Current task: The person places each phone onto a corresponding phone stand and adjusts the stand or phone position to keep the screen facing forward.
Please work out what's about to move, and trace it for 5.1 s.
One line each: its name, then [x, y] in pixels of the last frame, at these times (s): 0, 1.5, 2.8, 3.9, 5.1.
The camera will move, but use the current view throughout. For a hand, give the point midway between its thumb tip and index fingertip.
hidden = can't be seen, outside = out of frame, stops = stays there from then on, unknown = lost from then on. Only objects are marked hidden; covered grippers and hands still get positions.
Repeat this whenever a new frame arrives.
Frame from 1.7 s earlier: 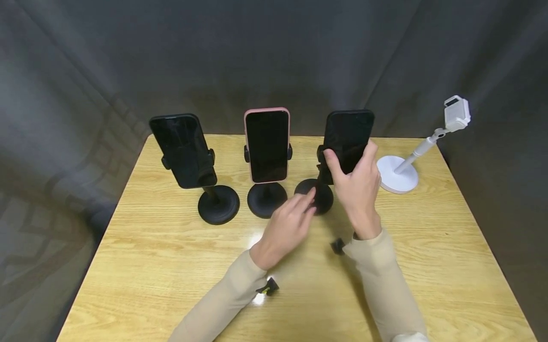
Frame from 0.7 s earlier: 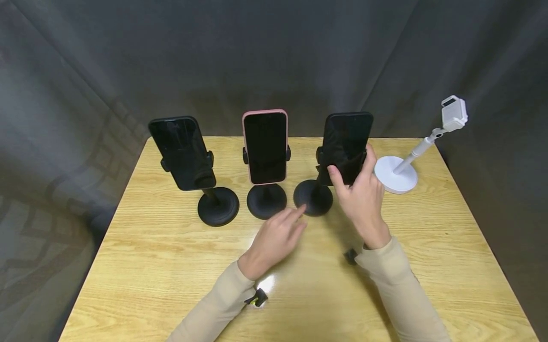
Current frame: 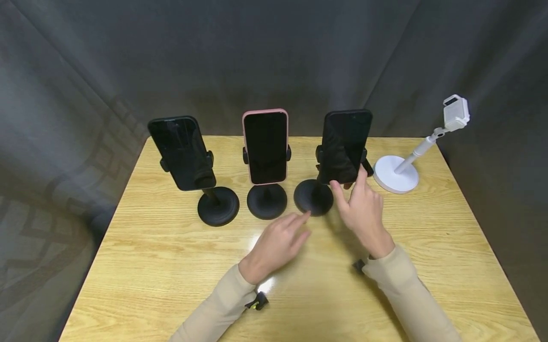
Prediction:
white phone stand: [418, 152] [418, 152] [419, 151] [426, 166] [424, 174]
left hand: [314, 224] [300, 231] [288, 235] [306, 235] [332, 233]
right hand: [352, 174] [379, 186] [385, 183] [387, 201] [381, 211]

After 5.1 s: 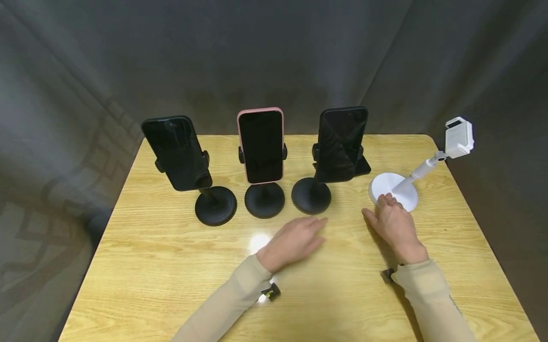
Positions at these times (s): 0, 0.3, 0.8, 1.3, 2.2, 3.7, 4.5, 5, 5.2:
white phone stand: [420, 171] [416, 172] [409, 174] [398, 176] [384, 182] [376, 171] stops
left hand: [330, 231] [337, 225] [342, 221] [347, 218] [349, 208] [353, 219] [363, 223] stops
right hand: [379, 208] [377, 208] [369, 215] [362, 219] [360, 224] [372, 204] [369, 194] stops

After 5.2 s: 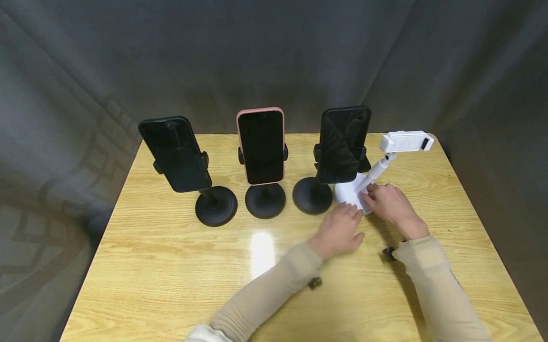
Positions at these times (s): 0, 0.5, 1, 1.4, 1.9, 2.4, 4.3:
left hand: [368, 223] [367, 223] [367, 228] [363, 237] [336, 239] [308, 242] unknown
right hand: [370, 196] [369, 196] [369, 196] [371, 196] [373, 189] [375, 172] unknown

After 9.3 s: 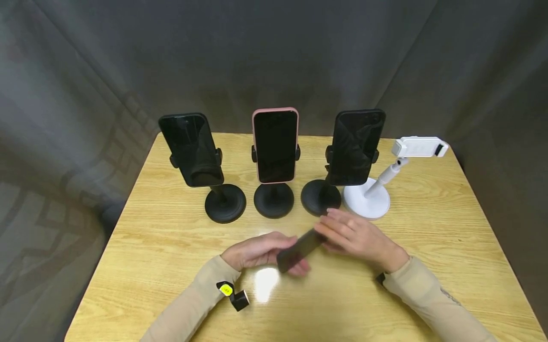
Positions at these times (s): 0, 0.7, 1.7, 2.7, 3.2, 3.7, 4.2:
black smartphone: [301, 248] [298, 247] [300, 233] [310, 231] [316, 231] [330, 228] [346, 222]
left hand: [306, 253] [307, 255] [305, 239] [311, 244] [317, 244] [329, 242] [344, 236]
right hand: [324, 236] [324, 228] [325, 212] [320, 220] [320, 224] [334, 222] [351, 215]

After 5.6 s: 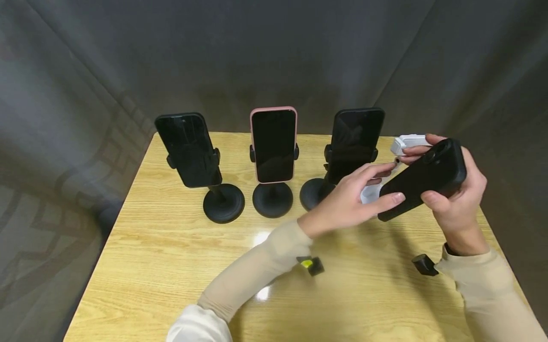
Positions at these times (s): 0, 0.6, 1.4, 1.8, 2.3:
white phone stand: [387, 172] [387, 172] [423, 145] stops
black smartphone: [423, 180] [445, 161] [447, 153] [446, 148] [446, 135]
left hand: [404, 182] [425, 158] [417, 137] [412, 135] [413, 139]
right hand: [430, 162] [452, 143] [452, 132] [450, 127] [446, 120]

